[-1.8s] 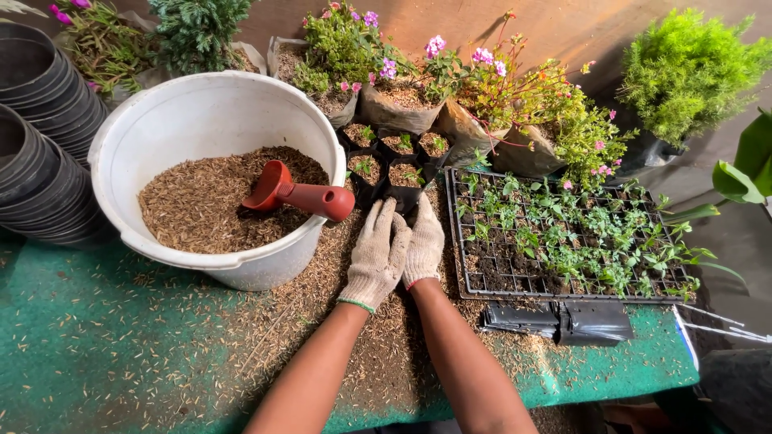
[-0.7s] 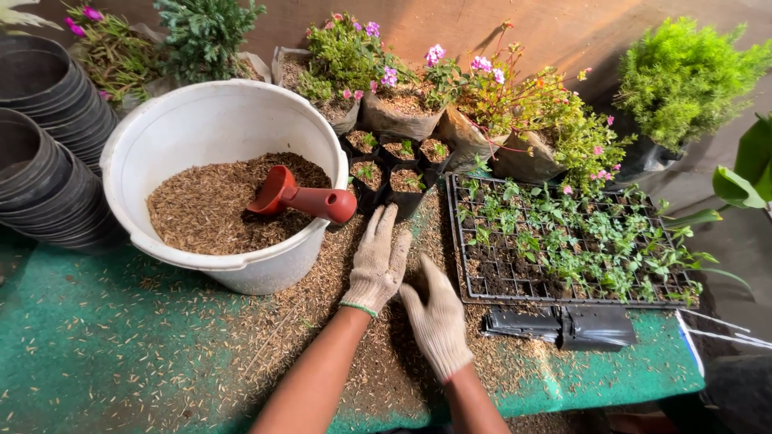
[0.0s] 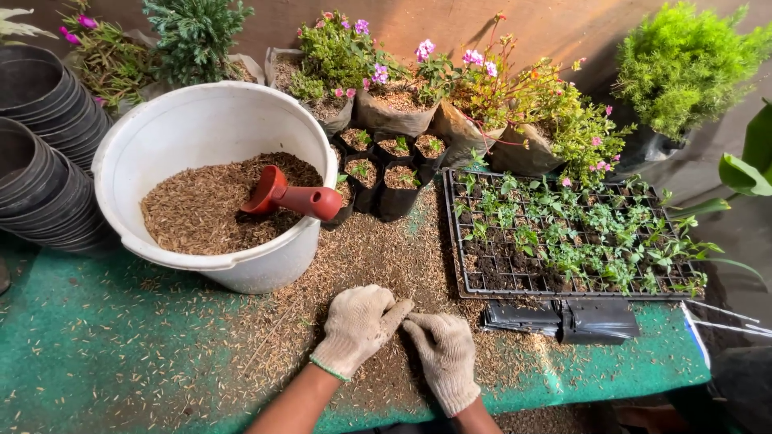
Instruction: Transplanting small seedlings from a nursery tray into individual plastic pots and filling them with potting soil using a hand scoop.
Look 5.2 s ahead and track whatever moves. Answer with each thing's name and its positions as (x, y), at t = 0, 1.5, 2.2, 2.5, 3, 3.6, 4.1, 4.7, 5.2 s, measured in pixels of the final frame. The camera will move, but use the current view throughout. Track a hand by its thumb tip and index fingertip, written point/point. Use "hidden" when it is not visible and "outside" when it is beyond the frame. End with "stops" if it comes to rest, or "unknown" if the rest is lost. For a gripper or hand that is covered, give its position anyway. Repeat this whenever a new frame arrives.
black plastic grow bag: (522, 316) (522, 316) (507, 317) (506, 317) (502, 318) (380, 275) (372, 270) (371, 273) (381, 271)
left hand: (411, 304)/(383, 316) (405, 302)/(388, 312) (406, 300)/(388, 310) (405, 301)/(387, 311) (417, 317)/(405, 279) (359, 246)/(367, 242) (343, 249)/(338, 243) (356, 254)/(355, 241) (373, 270)/(370, 241)
right hand: (404, 325)/(408, 319) (502, 323)/(503, 310) (508, 320)/(505, 311) (507, 319)/(505, 306) (481, 321)/(485, 302) (401, 303)/(398, 290) (417, 321)/(411, 298) (396, 317)/(397, 291) (431, 292)/(409, 269)

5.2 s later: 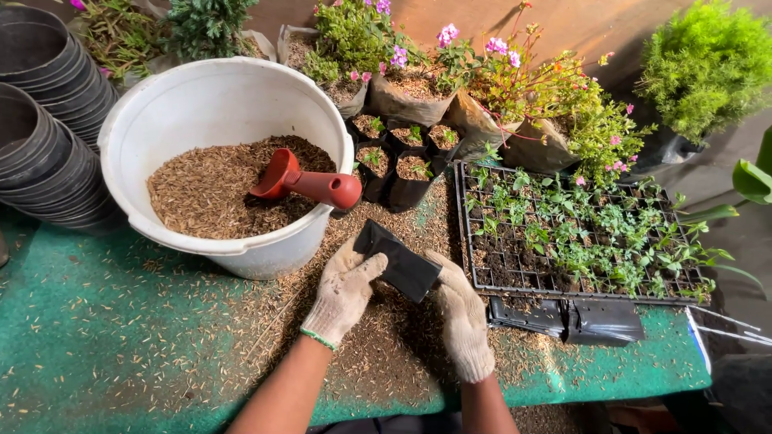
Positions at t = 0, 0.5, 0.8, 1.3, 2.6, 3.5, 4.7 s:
left hand: (385, 259)/(382, 230) (384, 256)/(376, 220) (382, 254)/(372, 223) (402, 273)/(403, 244) (383, 245)/(379, 241) (369, 246)/(371, 240) (364, 255)/(384, 232)
right hand: (446, 284)/(423, 260) (410, 276)/(408, 261) (409, 280)/(414, 267) (403, 273)/(417, 243) (416, 258)/(420, 245) (388, 280)/(403, 256) (393, 277)/(410, 248)

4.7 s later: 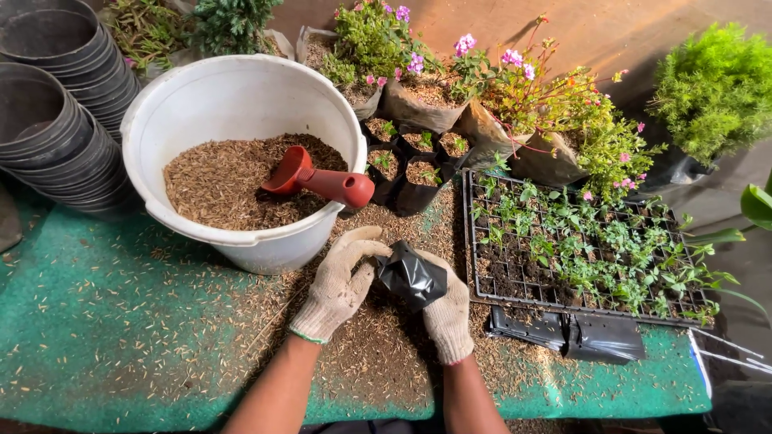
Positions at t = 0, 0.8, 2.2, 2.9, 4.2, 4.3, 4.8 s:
black plastic grow bag: (410, 274) (401, 255) (412, 264) (407, 252) (393, 248) (391, 249) (387, 249)
left hand: (369, 255)/(390, 233) (364, 231)/(367, 234) (373, 248)/(381, 234) (399, 279)/(395, 226) (389, 240)/(388, 238) (390, 248)/(389, 236) (396, 263)/(392, 228)
right hand: (396, 279)/(414, 251) (416, 270)/(411, 275) (415, 262)/(412, 258) (441, 262)/(426, 246) (421, 246)/(418, 237) (437, 259)/(435, 236) (396, 322)/(415, 293)

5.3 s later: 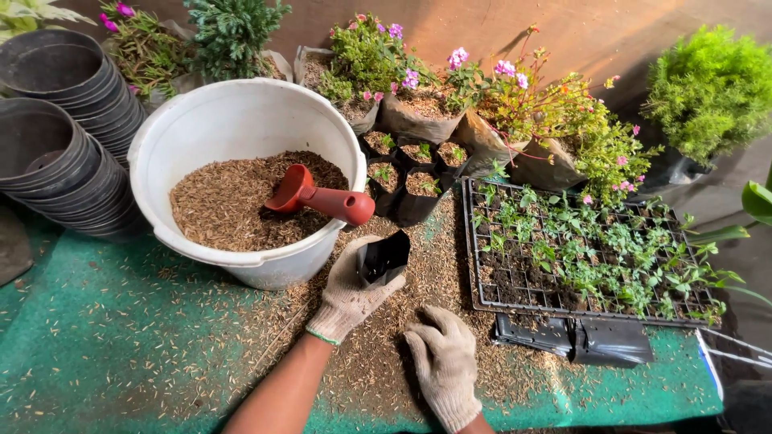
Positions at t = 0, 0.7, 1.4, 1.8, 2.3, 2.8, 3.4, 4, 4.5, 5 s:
red plastic hand scoop: (311, 197) (296, 171) (287, 152) (280, 178) (265, 148) (271, 148) (280, 148) (280, 190) (262, 197) (291, 160)
left hand: (387, 265)/(385, 248) (408, 276)/(397, 259) (408, 283)/(395, 250) (411, 281)/(390, 249) (409, 283)/(398, 257) (372, 252)/(393, 266) (411, 280)/(399, 254) stops
right hand: (408, 334)/(411, 320) (330, 188)/(310, 165) (321, 159)/(309, 140) (277, 164)/(327, 145) (283, 154)/(294, 156) (284, 134)/(323, 147) (301, 144)/(329, 142) (297, 197)/(321, 184) (286, 208)/(294, 195) (306, 169)/(313, 169)

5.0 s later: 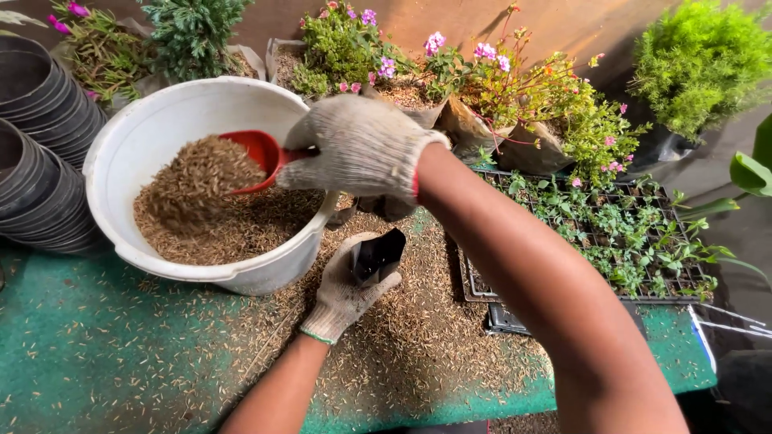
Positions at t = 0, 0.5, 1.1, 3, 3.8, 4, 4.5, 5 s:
red plastic hand scoop: (268, 160) (322, 170) (466, 262) (411, 275) (404, 262) (405, 289) (389, 240) (406, 232)
black plastic grow bag: (376, 256) (374, 254) (367, 265) (381, 276) (383, 293) (371, 255) (388, 282) (393, 279)
left hand: (400, 271)/(384, 248) (383, 250)/(378, 237) (354, 246)/(363, 235) (405, 288)/(386, 248) (401, 291)/(394, 274) (381, 259)/(387, 264) (387, 246)/(394, 245) (400, 280)/(394, 259)
right hand: (277, 172)/(286, 170) (353, 199)/(349, 173) (483, 299)/(483, 268) (462, 281)/(471, 266) (420, 286)/(415, 276) (421, 292)/(408, 283) (412, 255)/(409, 243) (409, 247)/(406, 210)

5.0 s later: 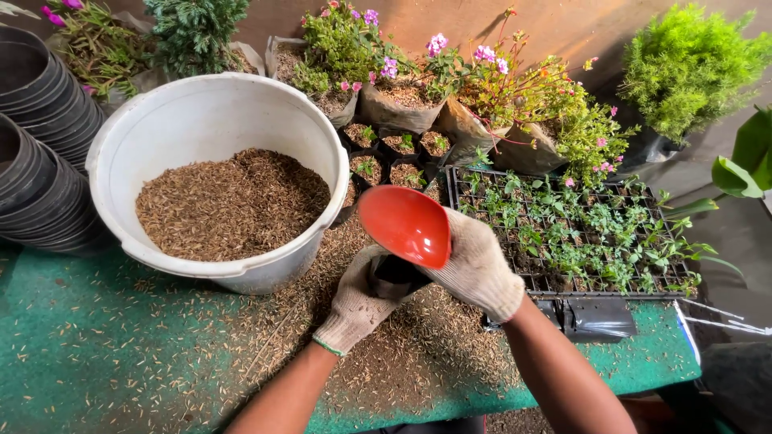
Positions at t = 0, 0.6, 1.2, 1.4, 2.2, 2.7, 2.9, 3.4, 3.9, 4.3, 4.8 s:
red plastic hand scoop: (411, 229) (369, 305) (366, 162) (310, 161) (253, 189) (248, 208) (251, 203) (296, 148) (433, 187) (465, 265) (450, 266)
black plastic grow bag: (397, 276) (393, 254) (389, 263) (386, 264) (385, 261) (382, 258) (384, 257) (375, 255) (370, 252) (365, 255) (366, 262)
left hand: (403, 277)/(396, 256) (349, 274)/(369, 249) (398, 276)/(377, 248) (405, 281)/(376, 241) (402, 276)/(371, 236) (402, 275)/(374, 237) (402, 274)/(372, 235) (399, 268)/(371, 235) (392, 268)/(363, 237) (379, 262)/(356, 236) (346, 242)/(354, 240)
right hand: (414, 243)/(410, 207) (400, 292)/(398, 292) (408, 212)/(415, 160) (364, 184)/(369, 159) (292, 171)/(293, 173) (285, 212)/(300, 200) (287, 207)/(301, 200) (335, 175)/(325, 143) (459, 231)/(451, 192) (502, 304)/(493, 270) (482, 290)/(475, 267)

